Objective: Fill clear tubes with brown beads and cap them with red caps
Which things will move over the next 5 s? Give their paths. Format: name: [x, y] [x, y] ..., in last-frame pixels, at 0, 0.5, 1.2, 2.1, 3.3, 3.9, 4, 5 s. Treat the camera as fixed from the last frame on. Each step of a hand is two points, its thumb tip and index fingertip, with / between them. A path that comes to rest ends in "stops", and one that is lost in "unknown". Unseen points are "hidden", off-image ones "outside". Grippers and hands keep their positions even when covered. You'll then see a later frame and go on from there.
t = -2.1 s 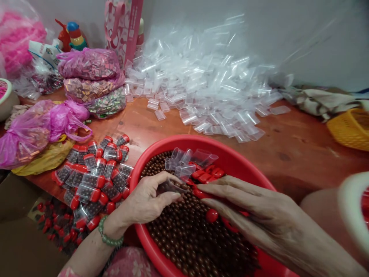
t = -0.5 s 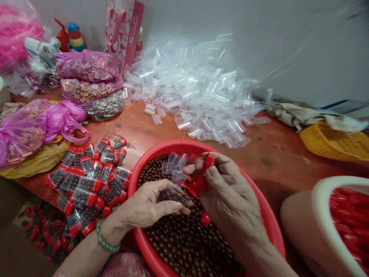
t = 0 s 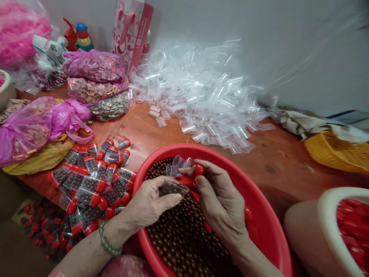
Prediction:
clear tube of brown beads: [173, 189] [174, 189] [174, 192] [173, 189] [169, 188] [168, 197] [167, 195] hidden
red cap: [186, 180] [181, 179] hidden hidden [174, 179] [175, 183] [170, 182] hidden
left hand: [191, 198]/[188, 188] [187, 199]/[186, 190] [188, 203]/[187, 195] [187, 199]/[186, 193] [188, 194]/[183, 194] [173, 171]/[184, 201] [169, 165]/[183, 195] [113, 154]/[109, 150]
right hand: [196, 176]/[192, 162] [190, 187]/[174, 174] [188, 189]/[175, 182] unknown

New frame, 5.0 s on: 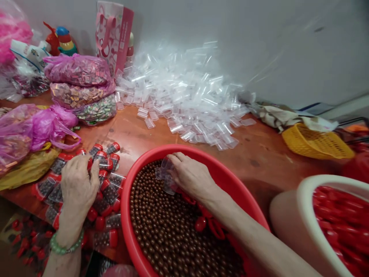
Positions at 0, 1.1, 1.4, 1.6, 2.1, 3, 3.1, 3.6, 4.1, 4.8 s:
clear tube of brown beads: hidden [158, 184] [161, 189] [160, 216] [164, 219] [162, 211] [162, 210] [160, 204] [165, 209] [165, 206]
left hand: [99, 162]/[96, 158] [146, 188]/[154, 184] [147, 188]/[154, 186] [146, 188]/[154, 185] [148, 188]/[155, 187] [149, 186]/[156, 184] [148, 187]/[156, 182] [162, 215]/[166, 190] [166, 214]/[170, 207] [174, 218]/[176, 206]
right hand: [172, 167]/[167, 160] [158, 185]/[162, 189] [163, 191]/[167, 200] [171, 219]/[167, 225] [172, 222]/[169, 222] [148, 215]/[148, 210] [146, 214]/[146, 206] [161, 218]/[152, 200] [187, 215]/[174, 205] [188, 186]/[178, 179]

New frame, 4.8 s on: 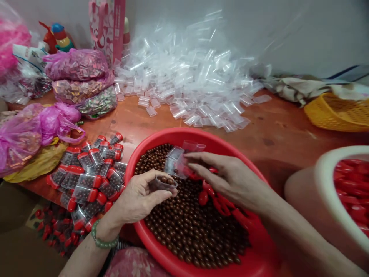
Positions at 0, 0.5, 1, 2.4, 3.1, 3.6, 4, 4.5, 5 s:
clear tube of brown beads: [164, 184] [174, 192] [177, 201] [170, 193] [168, 189] [169, 190] [167, 187] [172, 188] [164, 188]
red cap: hidden hidden hidden [208, 177] [183, 180] [175, 179] [172, 179] [175, 182] [168, 181]
left hand: [172, 193]/[175, 184] [187, 206]/[188, 197] [189, 216]/[194, 210] [187, 198]/[180, 194] [186, 198]/[182, 192] [183, 198]/[192, 187] [178, 195]/[180, 195] [178, 197]/[178, 195] [181, 194]/[182, 192]
right hand: [187, 165]/[178, 161] [211, 186]/[202, 181] [183, 212]/[195, 213] [204, 181]/[205, 174] [188, 186]/[178, 177] [180, 185]/[172, 177] [178, 186]/[172, 181] [179, 189]/[172, 182] [159, 196]/[160, 167]

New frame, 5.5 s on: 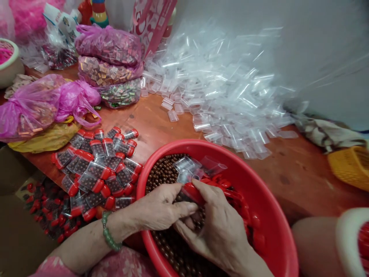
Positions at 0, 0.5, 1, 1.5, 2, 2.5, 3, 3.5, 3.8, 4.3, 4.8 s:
clear tube of brown beads: [186, 199] [185, 195] [184, 196] [183, 196] [179, 193] [180, 192] [177, 197] [169, 200] hidden hidden hidden
red cap: [193, 192] [192, 187] [190, 186] [189, 187] [184, 183] [185, 182] [180, 183] [175, 187] hidden hidden hidden
left hand: [216, 213]/[204, 207] [217, 207]/[201, 206] [214, 208]/[198, 202] [205, 211]/[204, 203] [211, 208]/[197, 201] [217, 211]/[198, 197] [177, 170]/[187, 191] unknown
right hand: [175, 208]/[191, 178] [177, 203]/[185, 178] [182, 208]/[183, 173] [195, 192]/[188, 183] [175, 205]/[188, 182] [175, 201]/[189, 176] [171, 200]/[181, 176] [175, 203]/[185, 182] [209, 190]/[205, 177] [194, 166]/[189, 164] [185, 167]/[178, 160]

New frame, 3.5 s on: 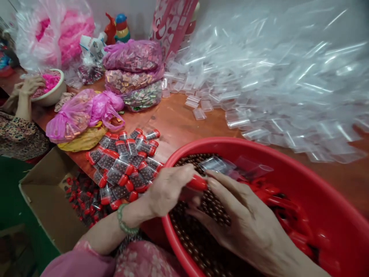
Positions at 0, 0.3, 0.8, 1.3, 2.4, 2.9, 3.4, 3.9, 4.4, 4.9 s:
clear tube of brown beads: hidden hidden [214, 161] [212, 160] [221, 220] [226, 210] [230, 219] [238, 225] [227, 223] [232, 221]
right hand: [199, 200]/[206, 176] [242, 191]/[237, 178] [225, 166]/[218, 165] [213, 166]/[204, 159] [204, 204]/[205, 207] [226, 203]/[224, 209] [230, 228]/[216, 231] [263, 260]/[250, 237] [237, 240]/[260, 250] [279, 268]/[270, 243]

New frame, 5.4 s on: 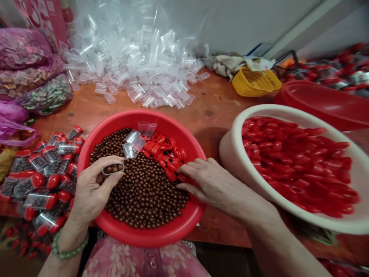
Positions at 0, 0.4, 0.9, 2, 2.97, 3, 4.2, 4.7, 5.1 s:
clear tube of brown beads: [113, 168] [122, 176] [125, 185] [127, 189] [120, 185] [120, 185] [112, 185] [111, 193] [113, 202]
red cap: [186, 178] [173, 175] [144, 181] [145, 188] [136, 183] [137, 181] [113, 175] [111, 177] [112, 189]
left hand: [122, 172]/[125, 164] [131, 183]/[133, 177] [130, 185]/[133, 180] [136, 194]/[137, 189] [133, 191]/[132, 186] [133, 190]/[133, 185] [125, 191]/[130, 185] [106, 171]/[124, 187] [112, 182]/[121, 190]
right hand: [181, 181]/[183, 182] [173, 182]/[169, 175] [149, 183]/[144, 181] [146, 191]/[147, 195] [140, 190]/[135, 188] [142, 187]/[138, 183] [115, 194]/[110, 171] [115, 192]/[103, 178] [113, 203]/[100, 194]

